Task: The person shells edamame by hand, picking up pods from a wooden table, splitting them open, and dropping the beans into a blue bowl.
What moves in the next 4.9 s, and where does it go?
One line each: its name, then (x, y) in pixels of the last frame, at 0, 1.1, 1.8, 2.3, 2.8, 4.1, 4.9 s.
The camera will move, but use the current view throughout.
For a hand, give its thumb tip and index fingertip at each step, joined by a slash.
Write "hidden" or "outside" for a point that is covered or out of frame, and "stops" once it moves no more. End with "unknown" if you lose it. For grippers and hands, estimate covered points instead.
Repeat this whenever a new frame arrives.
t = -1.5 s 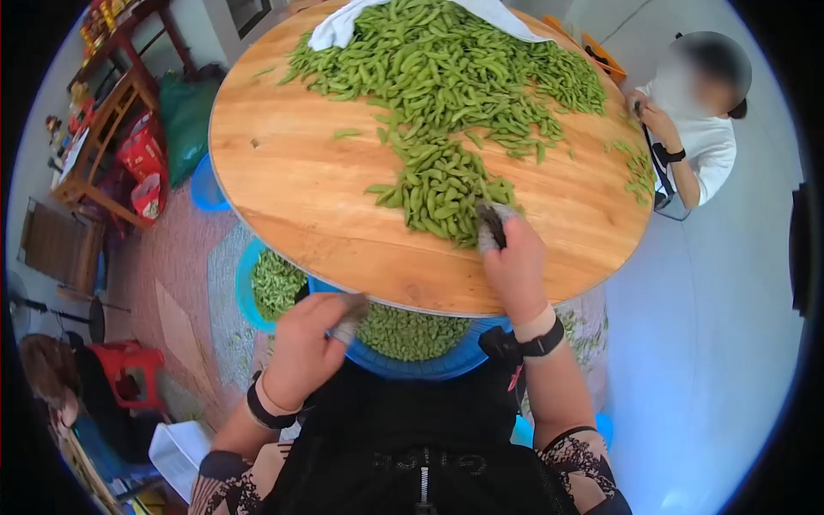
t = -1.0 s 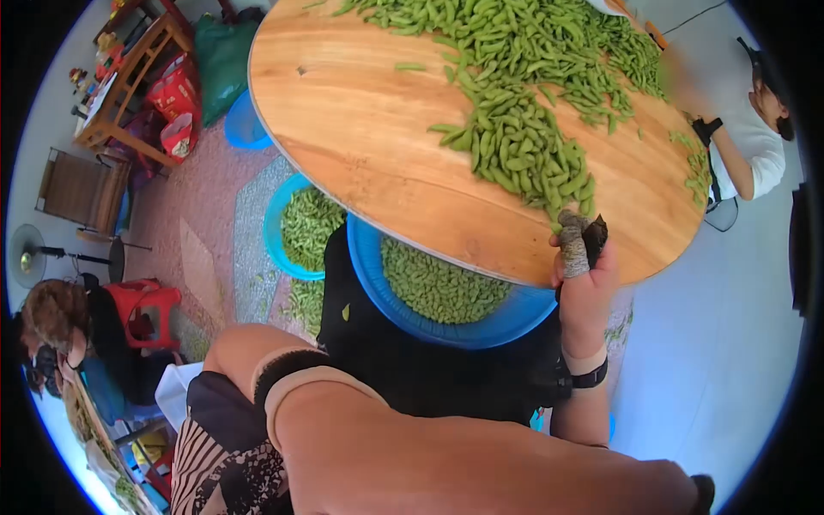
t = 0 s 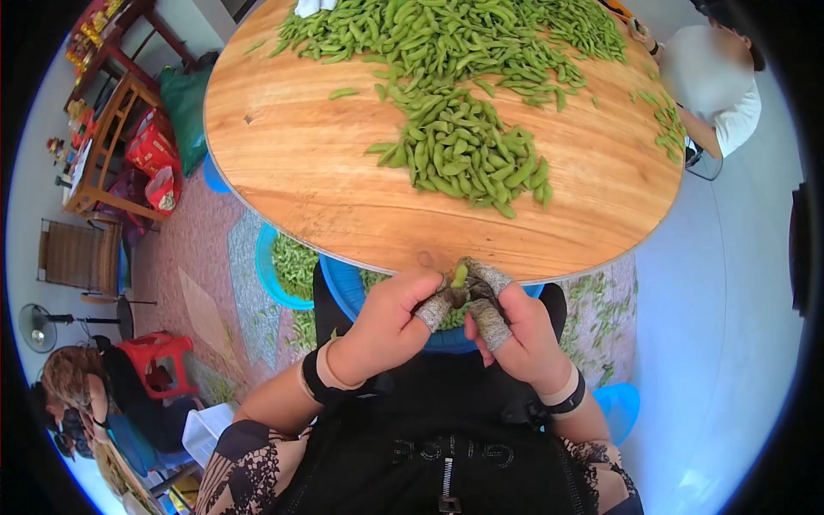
green edamame pod: (458, 277) (449, 303) (378, 321) (339, 330) hidden hidden hidden
green edamame pod: hidden hidden hidden hidden (497, 230) (467, 296) (456, 302)
green edamame pod: hidden hidden hidden hidden (483, 227) (450, 247) (450, 247)
left hand: (433, 309)/(448, 297) (424, 327)/(437, 324) (426, 344)/(432, 338) (339, 340)/(333, 337) (442, 293)/(446, 272) (447, 312)/(445, 292) (432, 326)/(436, 317)
right hand: (479, 314)/(466, 273) (462, 321)/(458, 300) (445, 329)/(451, 314) (471, 287)/(474, 264) (512, 249)/(522, 225) (486, 323)/(470, 274) (469, 336)/(452, 304)

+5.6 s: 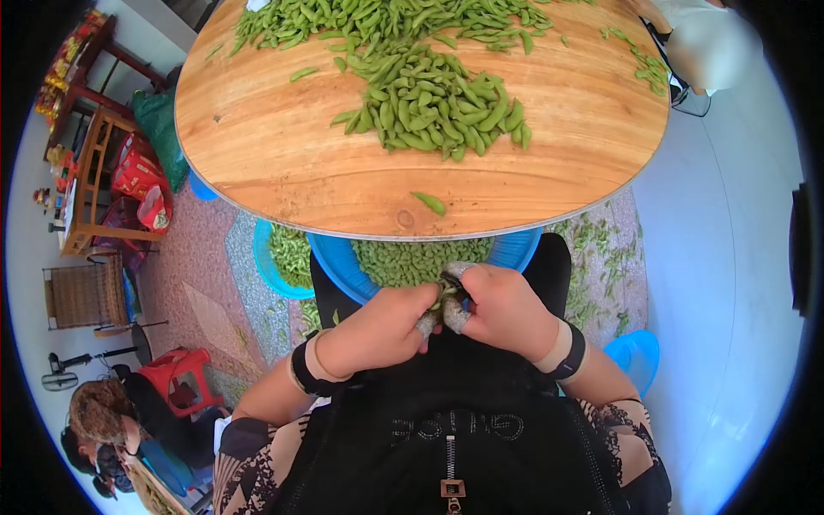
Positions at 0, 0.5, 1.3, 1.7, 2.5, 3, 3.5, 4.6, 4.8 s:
green edamame pod: (430, 202) (430, 202) (430, 202) (430, 202) (420, 221) (424, 258) (426, 264) (422, 277) (359, 289)
left hand: (425, 324)/(439, 313) (422, 318)/(428, 308) (418, 298)/(413, 296) (428, 303)/(431, 316) (328, 301)/(313, 287) (391, 285)/(412, 267) (406, 269)/(409, 261) (406, 283)/(420, 294) (352, 296)/(352, 297)
right hand: (452, 311)/(455, 287) (446, 299)/(456, 285) (456, 290)/(458, 278) (440, 291)/(435, 294) (442, 239)/(439, 213) (451, 283)/(432, 258) (455, 284)/(428, 245) (442, 284)/(433, 258) (428, 285)/(415, 261)

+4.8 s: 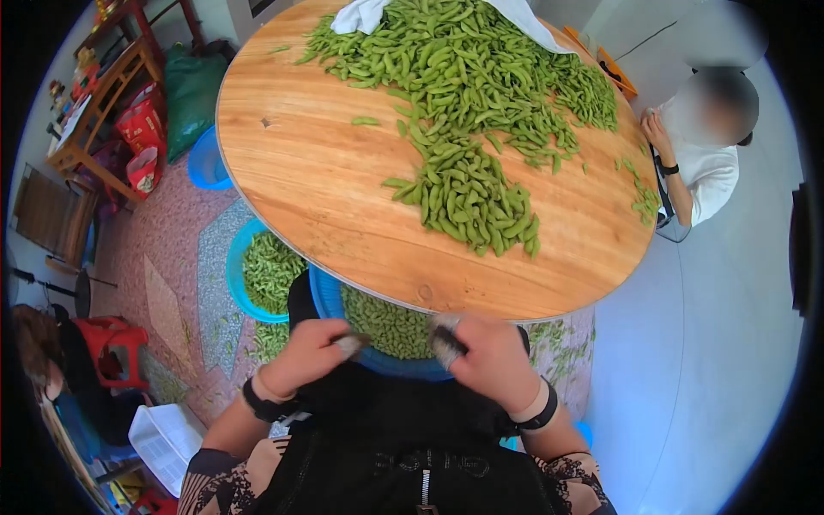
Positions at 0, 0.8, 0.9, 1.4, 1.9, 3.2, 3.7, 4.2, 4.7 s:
green edamame pod: hidden (455, 318) (446, 309) (440, 324) (442, 330) (444, 345) (447, 363) (437, 342) (442, 363)
left hand: (357, 344)/(354, 345) (441, 315)/(451, 329) (439, 322)/(449, 334) (426, 341)/(441, 341) (431, 332)/(438, 333) (436, 361)/(434, 349) (436, 352)/(443, 366) (415, 353)/(423, 355) (431, 365)/(437, 370)
right hand: (438, 352)/(434, 330) (455, 351)/(456, 344) (452, 357)/(450, 348) (463, 354)/(448, 322) (459, 356)/(442, 324) (459, 344)/(453, 346) (460, 365)/(447, 350) (457, 350)/(466, 341) (446, 368)/(448, 360)

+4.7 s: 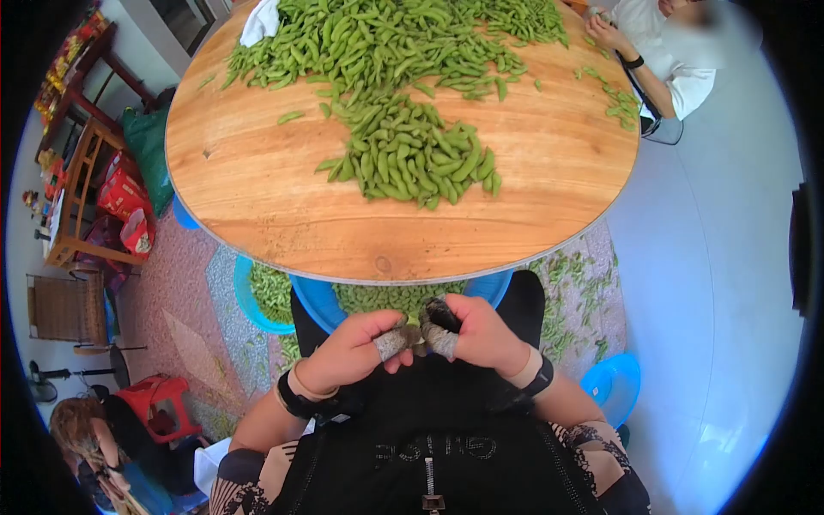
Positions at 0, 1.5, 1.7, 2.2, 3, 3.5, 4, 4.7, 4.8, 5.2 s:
green edamame pod: hidden (416, 264) (424, 273) (427, 291) (421, 310) (417, 311) (414, 319) (299, 326) hidden hidden
left hand: (404, 339)/(413, 343) (410, 282)/(426, 278) (412, 290)/(420, 286) (416, 311)/(420, 309) (407, 315)/(419, 325) (402, 310)/(411, 325) (406, 324)/(406, 341) (299, 334)/(285, 331) (277, 342)/(267, 338) (383, 315)/(384, 300)
right hand: (422, 339)/(426, 329) (457, 290)/(452, 254) (455, 306)/(438, 262) (447, 311)/(422, 290) (428, 314)/(421, 304) (437, 318)/(429, 293) (421, 338)/(427, 319) (448, 253)/(452, 237) (456, 222)/(467, 203) (443, 253)/(452, 242)

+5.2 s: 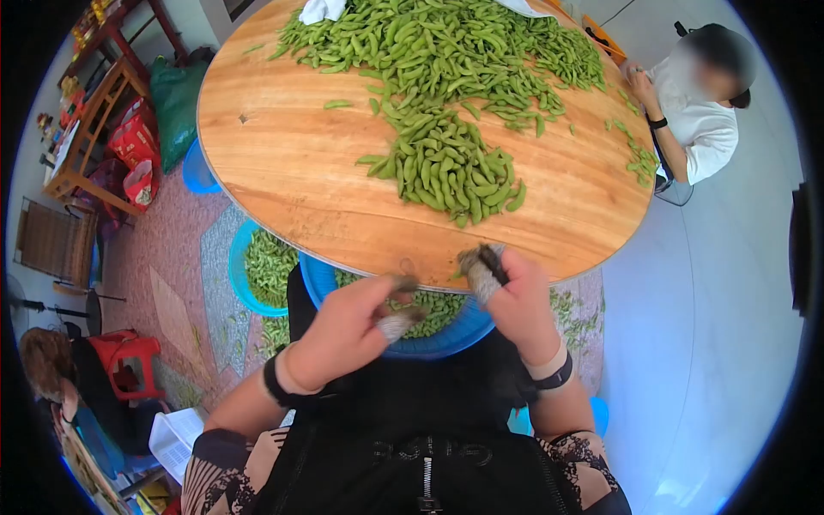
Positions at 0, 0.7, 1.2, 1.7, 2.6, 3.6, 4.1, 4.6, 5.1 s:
green edamame pod: (460, 272) (436, 297) (435, 305) (423, 308) (313, 331) hidden hidden hidden hidden
green edamame pod: hidden hidden hidden hidden hidden (436, 273) (439, 282) (438, 303) (433, 300)
left hand: (406, 313)/(409, 299) (412, 314)/(420, 306) (412, 300)/(426, 309) (409, 319)/(412, 318) (322, 323)/(306, 320) (416, 295)/(423, 293) (423, 300)/(426, 289) (426, 323)/(423, 304) (416, 316)/(421, 321)
right hand: (473, 265)/(482, 257) (457, 323)/(440, 288) (444, 318)/(436, 302) (439, 312)/(446, 290) (472, 279)/(481, 267) (459, 309)/(448, 277) (459, 312)/(445, 278) (457, 313)/(437, 306) (449, 325)/(435, 318)

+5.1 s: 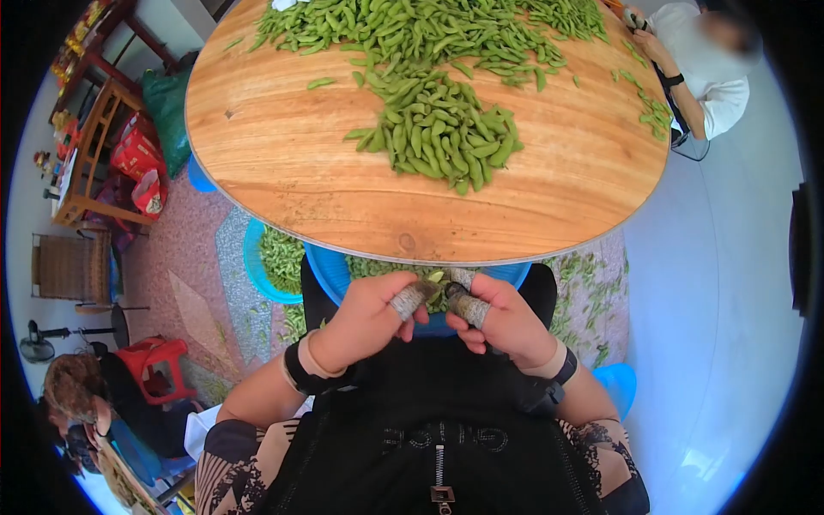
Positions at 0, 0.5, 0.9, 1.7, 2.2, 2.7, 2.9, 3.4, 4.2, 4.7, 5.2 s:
green edamame pod: (435, 277) (425, 303) (429, 305) (429, 311) (433, 297) (425, 315) (432, 317) (428, 306) (423, 315) (435, 323) (436, 311)
left hand: (419, 295)/(425, 299) (404, 322)/(420, 317) (412, 320)/(425, 322) (420, 320)/(424, 330) (409, 288)/(424, 291) (424, 315)/(424, 310) (413, 326)/(422, 337) (411, 294)/(426, 310) (412, 298)/(420, 317) (416, 320)/(420, 317) (411, 328)/(414, 322)
right hand: (454, 302)/(439, 296) (440, 314)/(445, 297) (442, 307)/(444, 310) (431, 298)/(427, 306) (447, 284)/(446, 290) (435, 300)/(434, 302) (444, 301)/(436, 309) (436, 298)/(433, 293) (432, 304)/(426, 299) (432, 300)/(425, 309) (435, 302)/(432, 318)

